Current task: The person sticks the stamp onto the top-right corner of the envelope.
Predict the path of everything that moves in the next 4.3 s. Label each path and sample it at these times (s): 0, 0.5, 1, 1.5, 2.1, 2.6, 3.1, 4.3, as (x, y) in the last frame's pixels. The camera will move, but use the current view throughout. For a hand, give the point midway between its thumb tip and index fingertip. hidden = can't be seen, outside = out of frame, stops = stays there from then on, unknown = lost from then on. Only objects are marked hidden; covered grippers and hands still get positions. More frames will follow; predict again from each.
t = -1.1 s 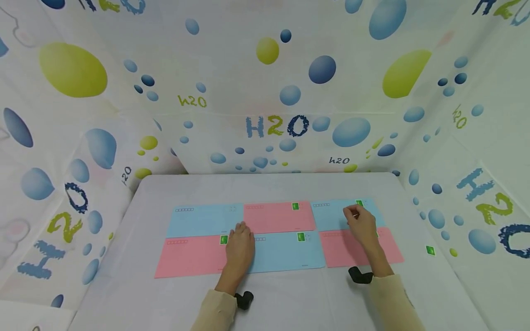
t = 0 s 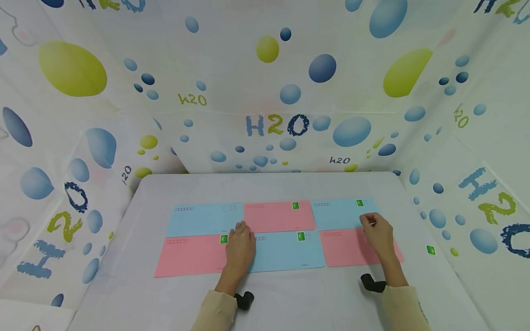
right hand: (356, 216) (372, 218) (399, 226) (418, 241) (417, 246) stops

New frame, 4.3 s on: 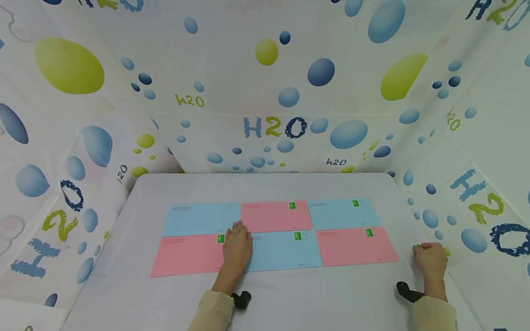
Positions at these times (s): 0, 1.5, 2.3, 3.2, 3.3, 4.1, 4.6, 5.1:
small green postage stamp: (419, 246) (377, 224) (345, 222) (314, 215) (310, 215) (289, 210) (279, 209) (261, 205)
left hand: (241, 229) (241, 231) (249, 229) (241, 233) (241, 233) (187, 229) (162, 234) (162, 234)
right hand: (414, 249) (375, 222) (342, 221) (309, 215) (306, 214) (286, 209) (275, 205) (256, 203)

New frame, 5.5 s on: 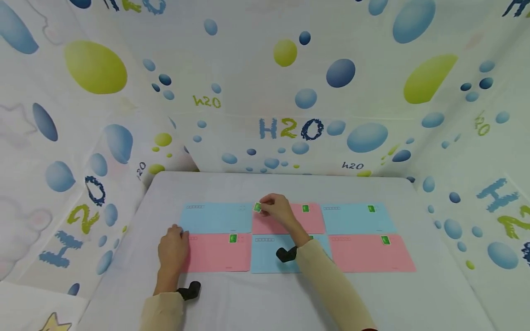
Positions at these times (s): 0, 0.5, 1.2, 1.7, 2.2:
small green postage stamp: (258, 208) (242, 207) (235, 207) stops
right hand: (253, 204) (237, 203) (231, 203) stops

